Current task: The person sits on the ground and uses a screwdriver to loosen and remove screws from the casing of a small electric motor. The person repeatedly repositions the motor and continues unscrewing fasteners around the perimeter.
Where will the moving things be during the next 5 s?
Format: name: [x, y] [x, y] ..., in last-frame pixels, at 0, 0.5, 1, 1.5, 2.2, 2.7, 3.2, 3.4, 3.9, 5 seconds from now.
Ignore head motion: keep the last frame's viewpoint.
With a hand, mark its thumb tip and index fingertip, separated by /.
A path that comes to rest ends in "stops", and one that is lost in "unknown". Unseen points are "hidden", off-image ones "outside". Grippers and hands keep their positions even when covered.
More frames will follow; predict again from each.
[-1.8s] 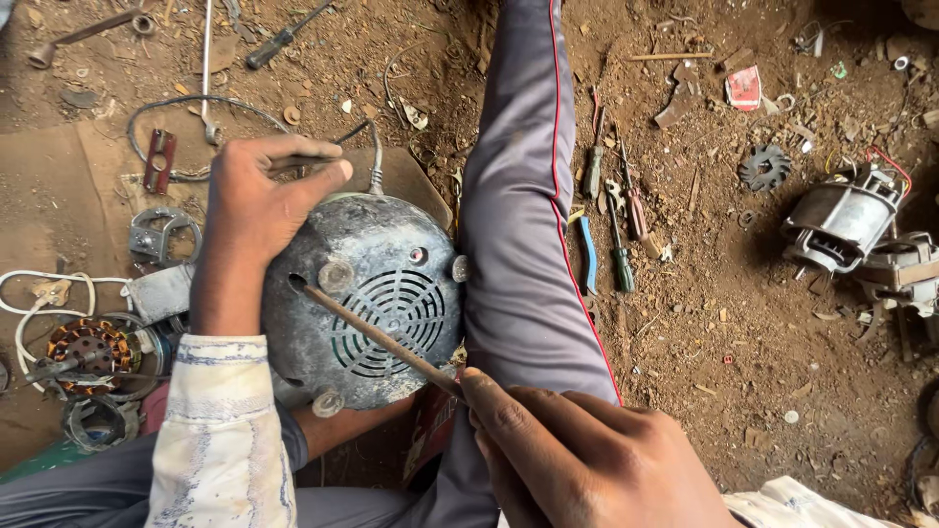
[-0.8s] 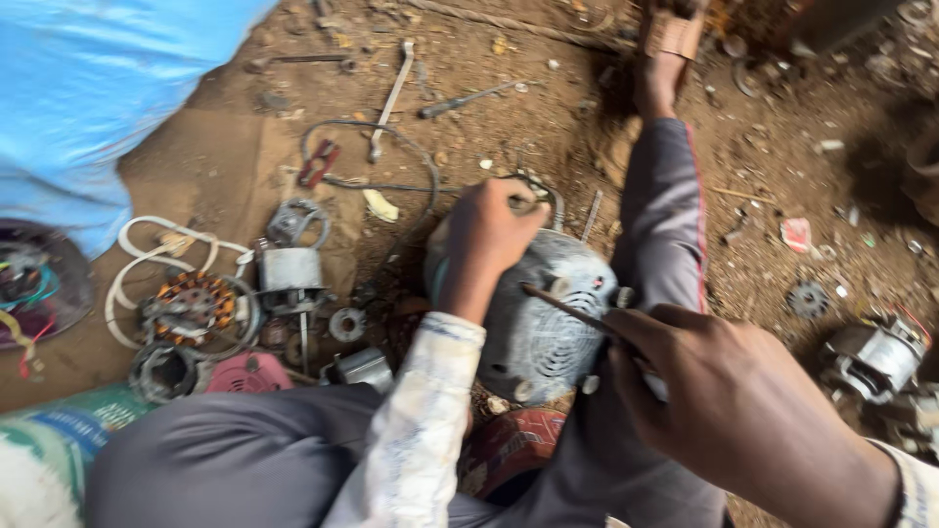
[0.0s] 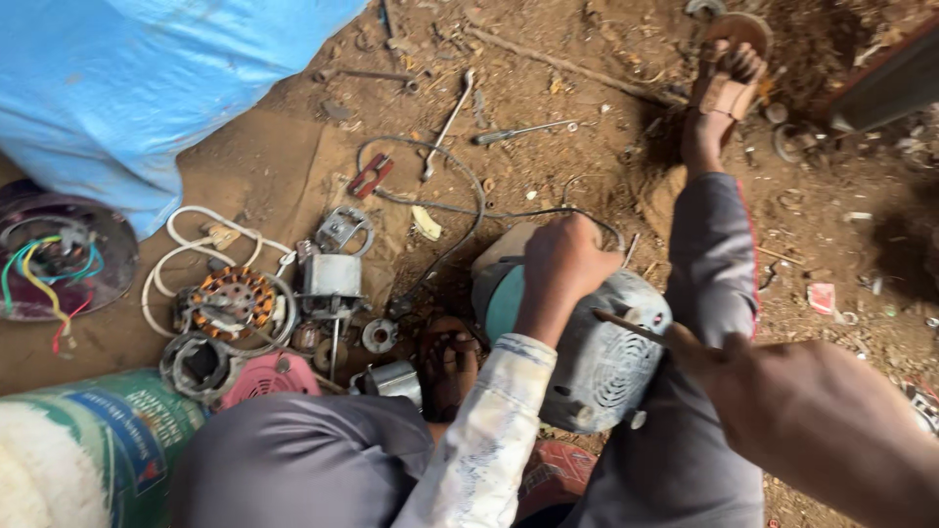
grey and teal vented motor casing with cord: [584, 343] [583, 346] [575, 348] [568, 343] [516, 311] [579, 323] [582, 346] [575, 349] [581, 347] [572, 351]
long screwdriver with rusty shaft: [668, 342] [682, 375] [795, 468] hidden hidden hidden hidden hidden hidden hidden
screwdriver with dark green handle: [521, 132] [521, 132] [521, 132] [521, 132] [512, 146] [597, 29] [726, 343] [747, 372] [750, 410] [731, 384]
left hand: [615, 254]/[591, 257] [609, 242]/[591, 244] [602, 243]/[582, 250] [605, 258]/[582, 251] [596, 253]/[579, 261] [602, 234]/[583, 236] [619, 242]/[603, 241] [612, 243]/[598, 243] [611, 239]/[600, 238] [612, 246]/[598, 249]
right hand: [733, 397]/[691, 342] [733, 422]/[726, 392] [790, 461]/[801, 453] [652, 188]/[655, 174] [494, 166]/[471, 151] [571, 62]/[581, 45] [721, 399]/[713, 367] [773, 431]/[764, 400] [768, 433]/[784, 415] [756, 404]/[757, 409]

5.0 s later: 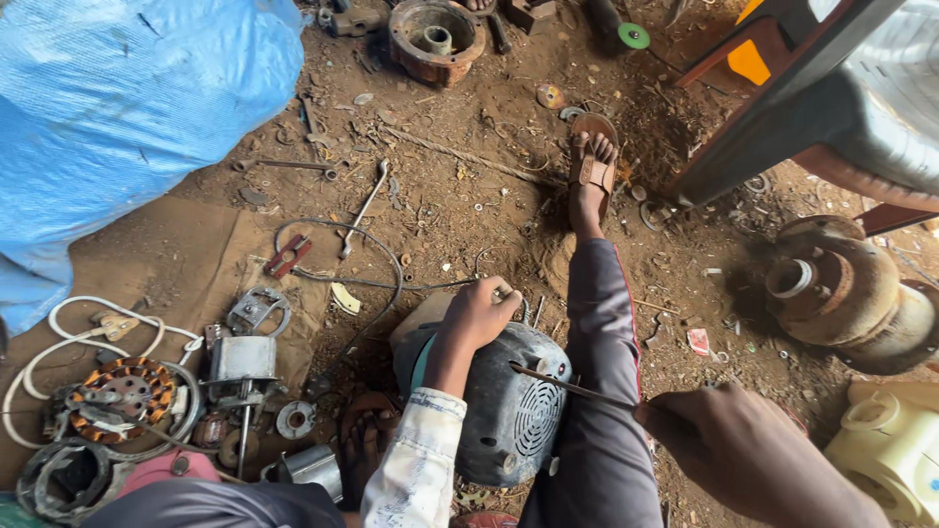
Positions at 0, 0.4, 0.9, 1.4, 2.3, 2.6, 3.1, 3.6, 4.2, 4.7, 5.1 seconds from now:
grey and teal vented motor casing with cord: [496, 399] [498, 399] [503, 395] [505, 395] [518, 397] [506, 393] [494, 395] [490, 393] [487, 388] [492, 394] [497, 376]
screwdriver with dark green handle: [624, 405] [596, 390] [609, 385] [608, 382] [593, 376] [584, 381] [580, 392] [591, 392] [583, 382] [590, 381] [600, 365]
right hand: [645, 419]/[650, 424] [601, 400]/[631, 406] [624, 386]/[617, 382] [623, 393]/[614, 392] [625, 405]/[587, 370] [616, 412]/[578, 369] [584, 410]/[566, 389] [611, 398]/[586, 387] [608, 422]/[588, 377] [588, 389]/[580, 391] [607, 362]/[629, 396]

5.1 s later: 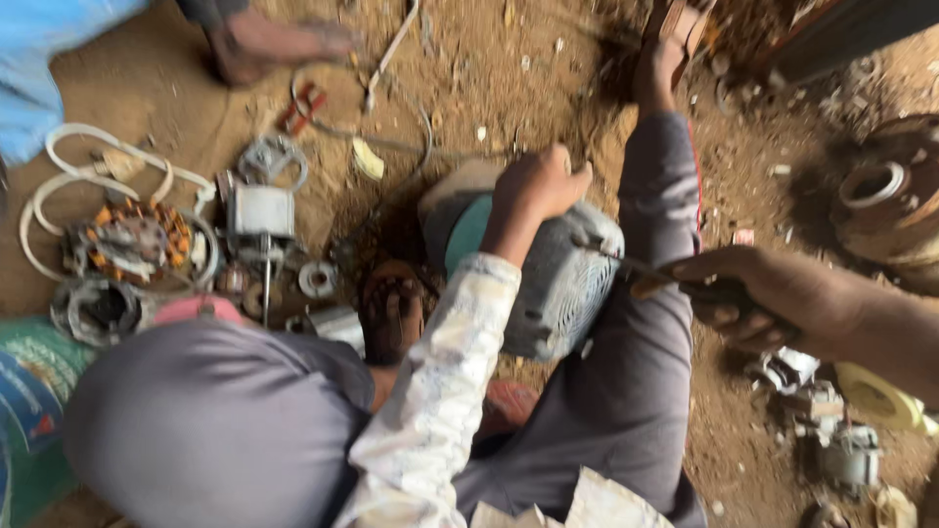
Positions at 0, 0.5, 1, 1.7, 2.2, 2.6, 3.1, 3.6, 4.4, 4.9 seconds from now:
left hand: [589, 167]/[562, 174] [592, 169]/[568, 181] [592, 181]/[573, 179] [582, 175]/[556, 193] [583, 187]/[560, 194] [578, 194]/[556, 195] [581, 185]/[558, 190] stops
right hand: [685, 271]/[706, 308] [678, 270]/[657, 282] [689, 295]/[668, 269] [689, 278]/[662, 287] [652, 290]/[647, 286] [663, 296]/[643, 254] [675, 299]/[646, 287] [668, 280]/[630, 298] stops

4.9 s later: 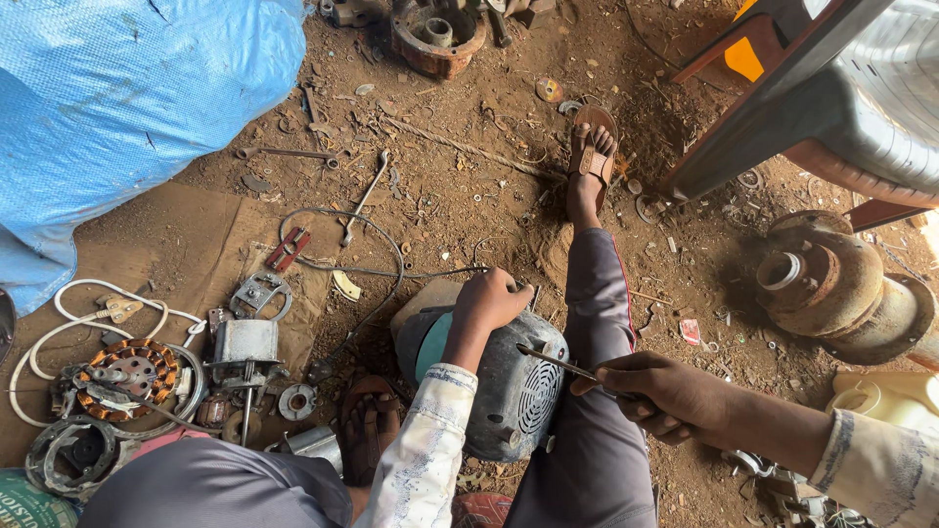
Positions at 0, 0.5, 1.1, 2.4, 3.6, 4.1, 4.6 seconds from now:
screwdriver with dark green handle: [599, 378] [595, 376] [585, 364] [603, 372] [588, 358] [593, 358] [594, 369]
left hand: [532, 289]/[515, 297] [532, 294]/[516, 300] [537, 306]/[511, 300] [533, 297]/[519, 297] [528, 284]/[517, 286] [510, 317]/[505, 306] [504, 322]/[501, 310]
right hand: [604, 377]/[585, 390] [598, 375]/[586, 388] [593, 375]/[580, 381] [623, 371]/[606, 389] [622, 380]/[577, 341] [602, 370]/[587, 360] [606, 386]/[584, 365]

